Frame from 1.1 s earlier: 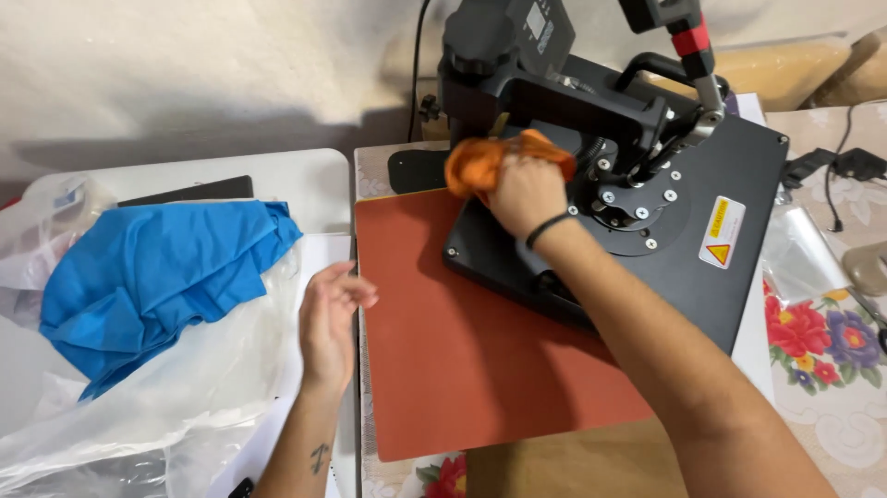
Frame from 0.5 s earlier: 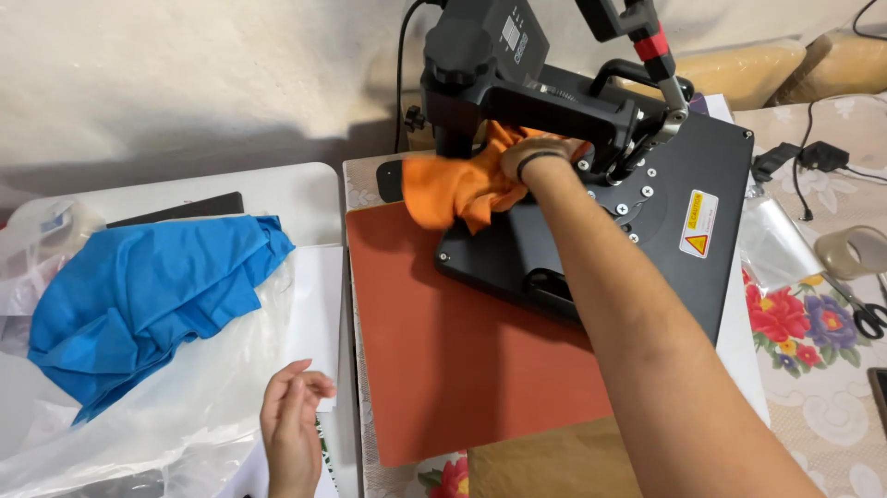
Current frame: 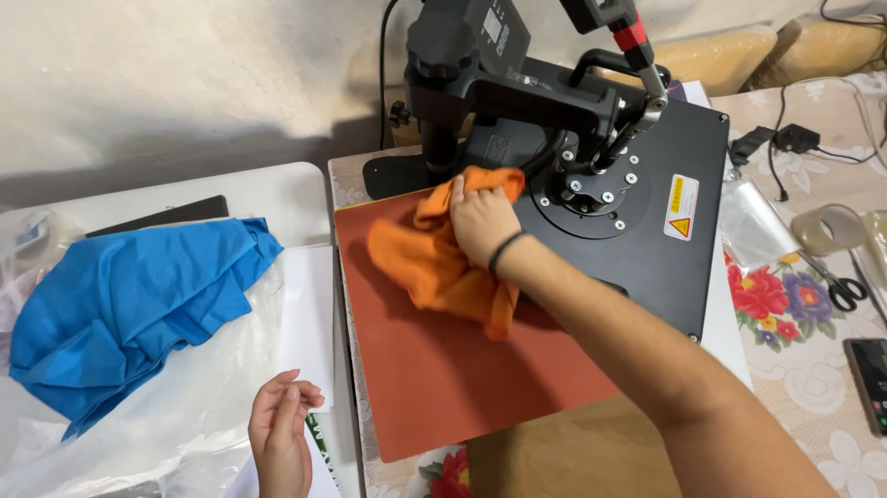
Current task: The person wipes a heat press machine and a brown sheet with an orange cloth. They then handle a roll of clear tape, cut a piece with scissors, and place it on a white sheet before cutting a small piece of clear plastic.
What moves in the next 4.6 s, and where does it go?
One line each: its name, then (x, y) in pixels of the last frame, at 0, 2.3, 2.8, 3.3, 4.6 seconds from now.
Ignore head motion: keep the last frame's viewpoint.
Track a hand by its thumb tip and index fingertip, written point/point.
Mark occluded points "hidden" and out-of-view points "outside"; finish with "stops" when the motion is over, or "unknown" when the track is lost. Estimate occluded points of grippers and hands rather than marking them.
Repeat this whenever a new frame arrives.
orange cloth: (446, 256) hidden hidden (328, 474) (555, 478)
black swing-away heat press: (589, 191) (571, 238) (572, 242) (524, 274) (472, 281)
right hand: (471, 206)/(464, 173) (520, 330)/(524, 304) (511, 342)/(509, 307) (418, 364)/(419, 318) outside/(539, 448)

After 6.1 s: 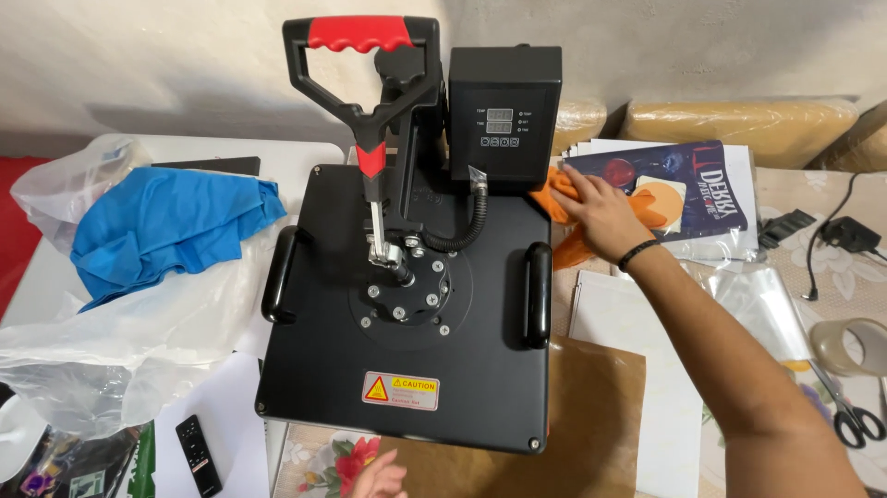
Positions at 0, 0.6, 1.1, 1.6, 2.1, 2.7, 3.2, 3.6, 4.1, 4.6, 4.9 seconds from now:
orange cloth: (575, 214) (565, 285) (548, 432) (463, 398) (381, 425) (366, 430) (419, 410) (415, 420) (387, 405) (293, 466) outside
left hand: (406, 493)/(396, 455) (288, 379)/(270, 363) (300, 381)/(273, 368) (295, 372)/(268, 358) (294, 377)/(271, 361) (296, 376)/(276, 359) (293, 378)/(272, 362) (295, 374)/(273, 359) (295, 379)/(272, 363) (286, 403)/(238, 376) outside
right hand: (590, 215)/(550, 190) (551, 321)/(551, 274) (544, 436)/(532, 392) (456, 318)/(465, 289) (390, 366)/(398, 317) (380, 345)/(410, 311) (429, 322)/(447, 303) (421, 336)/(438, 306) (384, 341)/(416, 327) (315, 432)/(322, 424) outside

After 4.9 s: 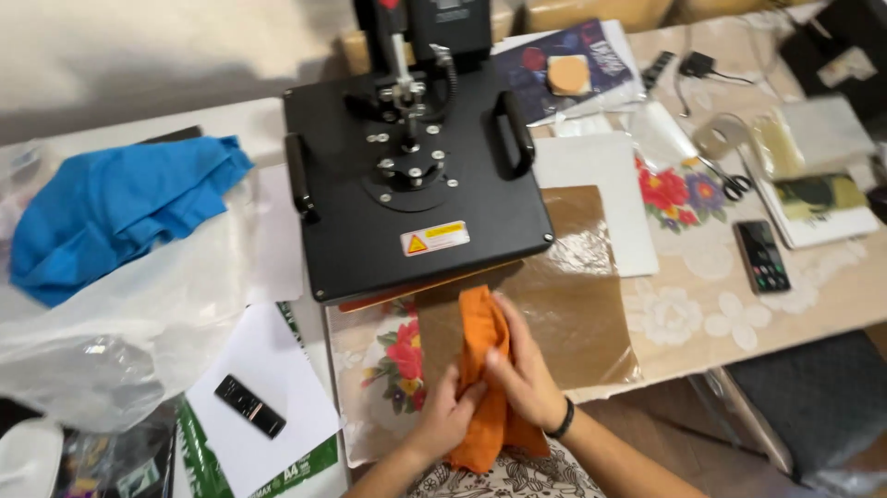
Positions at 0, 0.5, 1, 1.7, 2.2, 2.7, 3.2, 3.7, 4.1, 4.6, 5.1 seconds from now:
orange cloth: (485, 376) (689, 324) (689, 285) stops
brown sheet: (534, 297) (524, 304) (514, 311) (544, 335) (560, 271) (579, 263) (548, 292) (475, 316) stops
round peach-colored disc: (568, 75) (568, 75) (568, 75) (568, 75) (568, 75) (568, 75) (568, 75) (568, 75) (550, 77) (549, 121) (579, 182)
left hand: (483, 381)/(483, 361) (435, 336)/(415, 325) (435, 319)/(409, 324) (459, 382)/(439, 374) (476, 302)/(453, 302) (496, 314)/(486, 310) (440, 345)/(437, 346) (373, 366)/(346, 362) (548, 331)/(543, 324) (578, 166)/(553, 156) (575, 185)/(552, 181)
right hand: (491, 353)/(496, 297) (686, 288)/(704, 264) (588, 272)/(615, 259) (621, 278)/(621, 267) (631, 211)/(639, 202) (656, 217)/(661, 211) (668, 249)/(669, 241) (616, 155)/(614, 145) (546, 93)/(550, 60) (560, 123)/(554, 106) (596, 108)/(591, 115)

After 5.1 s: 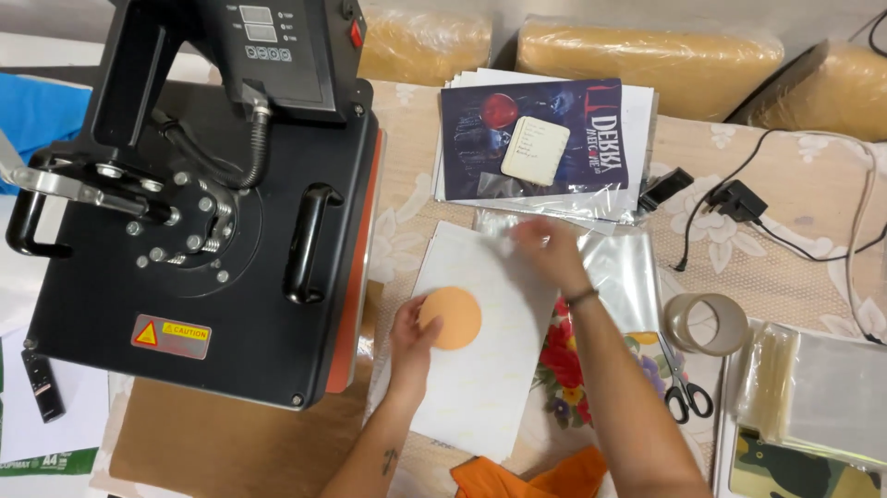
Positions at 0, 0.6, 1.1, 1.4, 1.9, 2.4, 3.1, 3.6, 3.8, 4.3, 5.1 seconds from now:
round peach-colored disc: (450, 318) (438, 353) (419, 406) stops
small handwritten notepad: (535, 151) (517, 152) (492, 353) (494, 376) (494, 376) (494, 376) (494, 376) hidden hidden hidden hidden
black plastic clip holder: (665, 190) (665, 190) (665, 190) (665, 190) (708, 229) (706, 240) stops
small clear plastic bags: (502, 225) (502, 225) (502, 225) (502, 225) (502, 225) (517, 251) (546, 218) (494, 416) (490, 420) (494, 441) (495, 433)
roll of clear tape: (705, 324) (705, 324) (705, 324) (705, 324) (705, 324) (705, 324) (705, 324) (705, 324) (705, 324) (690, 320) outside
left hand: (441, 321)/(425, 299) (448, 340)/(428, 308) (444, 307)/(424, 282) (484, 259)/(460, 235) (498, 247)/(479, 239) (484, 256)/(470, 250) (527, 222)/(509, 191) (486, 371)/(491, 359) (469, 356)/(477, 356) (479, 374)/(476, 346) outside
right hand: (511, 234)/(515, 235) (514, 145)/(540, 146) (488, 344)/(498, 323) (633, 202)/(702, 179) (718, 220)/(745, 215) (576, 270)/(589, 259) (581, 231)/(595, 223) (542, 384)/(534, 371) (543, 374)/(535, 367) (674, 348)/(681, 338) outside

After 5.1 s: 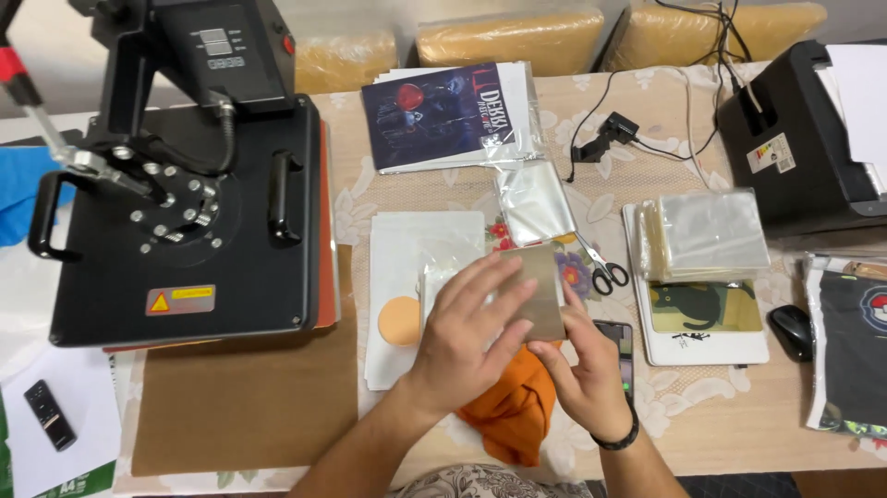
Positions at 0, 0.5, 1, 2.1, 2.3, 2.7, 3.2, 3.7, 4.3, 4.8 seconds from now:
roll of clear tape: (534, 292) (403, 387) (432, 483) (565, 381) (565, 379) (560, 384) (527, 357) (490, 339) (477, 343) (482, 364)
black smartphone: (617, 357) (617, 357) (617, 357) (641, 396) (693, 430) (722, 397) (747, 409) stops
left hand: (515, 314)/(527, 285) (428, 363)/(432, 300) (436, 382)/(430, 346) (523, 335)/(525, 319) (523, 343)/(530, 318) (522, 330)/(522, 312) (508, 303)/(511, 278) (461, 293)/(477, 278) (464, 309)/(463, 270) (468, 310)/(475, 279)
right hand: (535, 342)/(533, 313) (451, 423)/(431, 406) (459, 470)/(507, 415) (619, 420)/(667, 393) (680, 462)/(717, 418) (723, 409)/(713, 369) (501, 378)/(516, 320) (489, 353)/(530, 321) (485, 351)/(518, 329) (477, 377)/(517, 347)

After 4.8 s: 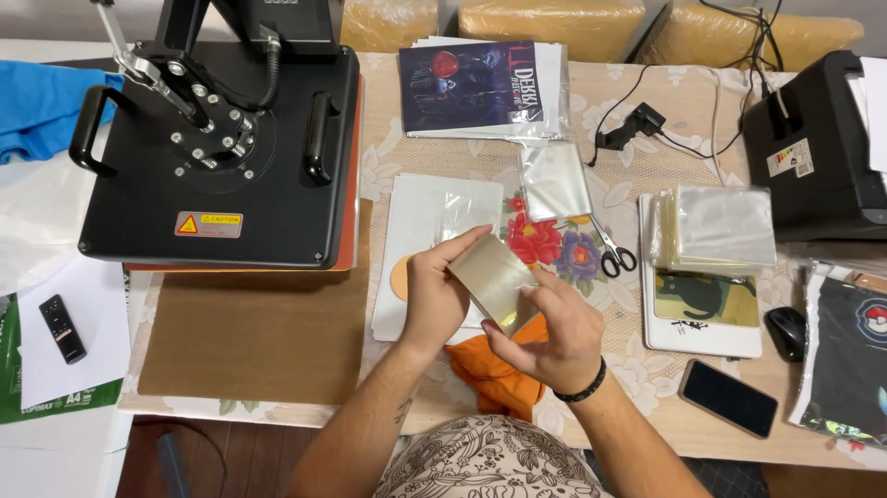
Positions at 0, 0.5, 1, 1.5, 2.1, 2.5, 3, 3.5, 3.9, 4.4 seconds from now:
roll of clear tape: (496, 284) (491, 288) (493, 281) (532, 260) (533, 265) (537, 265) (538, 256) (539, 279) (550, 277) (541, 291)
black-handled scissors: (610, 248) (610, 248) (610, 248) (610, 248) (610, 248) (610, 248) (610, 248) (610, 248) (610, 248) (609, 266)
left hand: (479, 256)/(490, 227) (474, 259)/(487, 229) (478, 261)/(490, 215) (494, 277)/(490, 256) (491, 284)/(481, 250) (492, 263)/(495, 262) (522, 256)/(521, 262) (550, 256)/(555, 251) (550, 269)/(553, 268) (548, 280)/(541, 278)
right hand: (482, 317)/(524, 289) (485, 335)/(531, 300) (506, 329)/(520, 290) (507, 312)/(518, 292) (513, 326)/(525, 306) (509, 315)/(526, 300) (525, 272)/(543, 268) (535, 279)/(535, 273) (585, 267)/(585, 270) (602, 292)/(610, 276)

